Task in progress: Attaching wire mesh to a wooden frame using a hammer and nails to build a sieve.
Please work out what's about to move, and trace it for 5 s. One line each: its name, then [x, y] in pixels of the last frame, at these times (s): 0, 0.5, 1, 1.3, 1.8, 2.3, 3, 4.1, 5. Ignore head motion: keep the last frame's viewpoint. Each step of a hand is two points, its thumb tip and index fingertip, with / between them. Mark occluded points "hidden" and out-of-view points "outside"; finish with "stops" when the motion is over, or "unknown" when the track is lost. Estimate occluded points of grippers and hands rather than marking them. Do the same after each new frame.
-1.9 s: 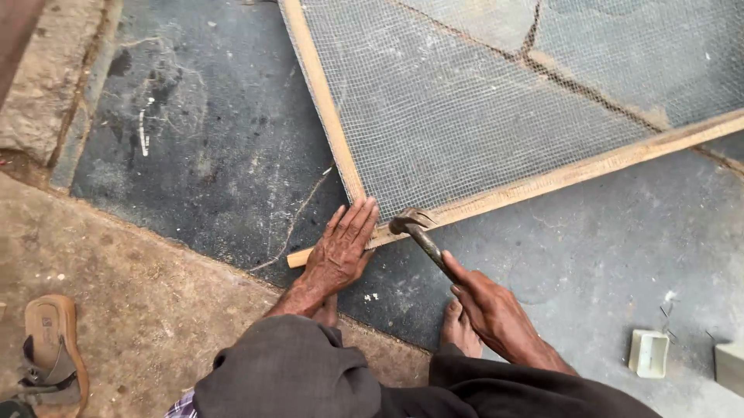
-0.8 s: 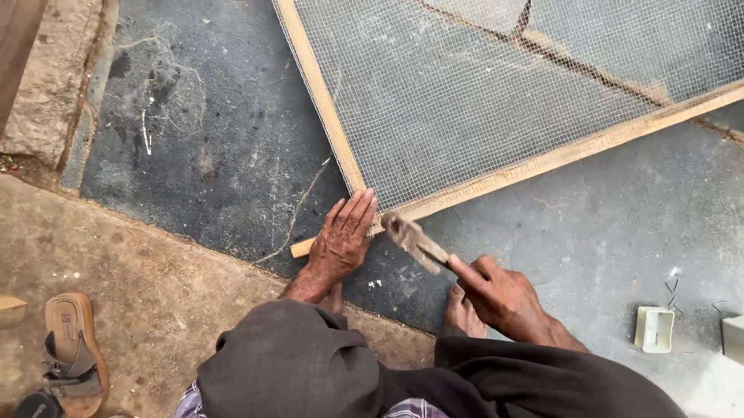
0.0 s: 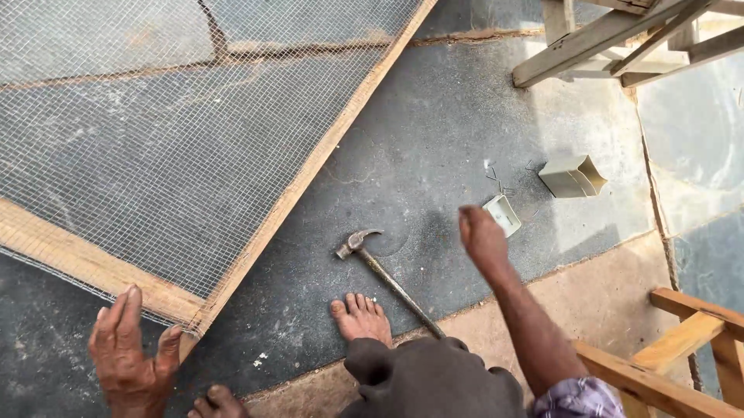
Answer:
claw hammer: [386, 279] [386, 279] [386, 279] [386, 279] [386, 279] [386, 279] [378, 274] [268, 252] [274, 252]
small metal nail: hidden hidden hidden hidden [358, 233] [285, 293] [199, 275] [206, 274] [203, 279]
left hand: [183, 326]/[137, 294] [178, 324]/[155, 296] [241, 303]/[234, 282] [241, 294]/[237, 276] [276, 306]/[271, 289] [282, 303]/[278, 294] [199, 275]/[199, 269] [212, 282]/[209, 277] [178, 289]/[177, 266]
right hand: [460, 216]/[462, 210] [492, 189]/[497, 185] [474, 176]/[481, 176] [499, 177]/[511, 172] [370, 231]/[372, 229] [298, 285]/[301, 290] [380, 290]/[391, 272] [306, 281]/[270, 257] [298, 287]/[265, 261]

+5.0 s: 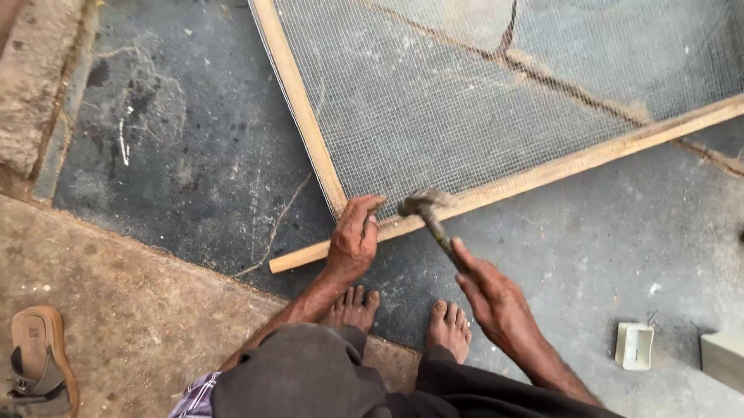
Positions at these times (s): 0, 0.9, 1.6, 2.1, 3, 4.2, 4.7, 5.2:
claw hammer: [444, 240] [415, 262] [417, 262] [482, 306] [479, 328] [510, 314] [527, 277] [453, 212]
left hand: [369, 218]/[382, 201] [357, 209]/[369, 193] [354, 212]/[363, 196] [358, 271]/[340, 229] [259, 231]/[247, 182] [399, 176]/[396, 176] [398, 177]/[394, 176] [398, 184]/[394, 179]
right hand: [457, 285]/[451, 246] [446, 296]/[424, 261] [434, 295]/[427, 258] [497, 330]/[495, 341] [672, 304]/[674, 305] [509, 340]/[526, 334] [527, 318]/[541, 295] [468, 261]/[466, 219]

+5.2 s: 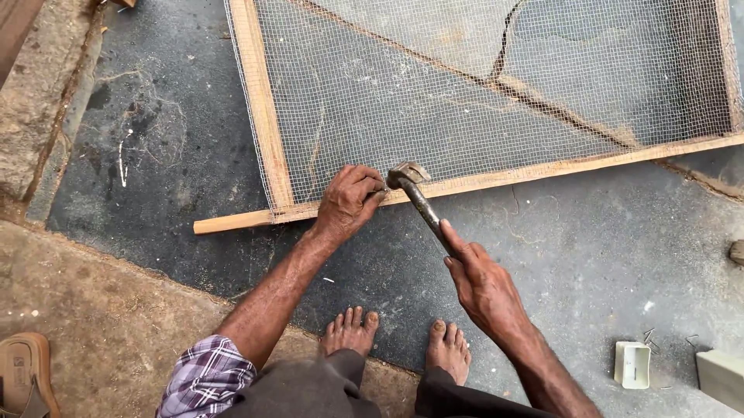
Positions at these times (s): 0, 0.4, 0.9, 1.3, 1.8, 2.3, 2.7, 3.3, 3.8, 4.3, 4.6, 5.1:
claw hammer: [435, 224] [444, 216] [418, 227] [437, 238] [418, 228] [419, 223] [441, 272] [478, 345] [478, 345] [478, 345] [478, 345] [454, 316]
small metal nail: hidden hidden hidden hidden hidden hidden hidden hidden hidden [451, 298] [447, 293] [414, 185]
left hand: [384, 198]/[380, 193] [376, 188]/[380, 179] [361, 178]/[372, 164] [350, 168]/[361, 154] [353, 170]/[362, 154] [355, 172]/[366, 157] [360, 176]/[369, 162] [414, 258]/[421, 246] [420, 277]/[426, 266] [444, 310]/[458, 292] [437, 302]/[445, 290] [416, 188]/[415, 185]
right hand: [448, 269]/[445, 229] [457, 270]/[456, 230] [437, 266]/[433, 231] [433, 267]/[435, 231] [441, 270]/[436, 235] [437, 267]/[426, 231] [452, 304]/[450, 269] [632, 348]/[635, 346] [637, 353]/[646, 360] [457, 305]/[457, 298] [450, 296]/[453, 290] [454, 331]/[464, 314]

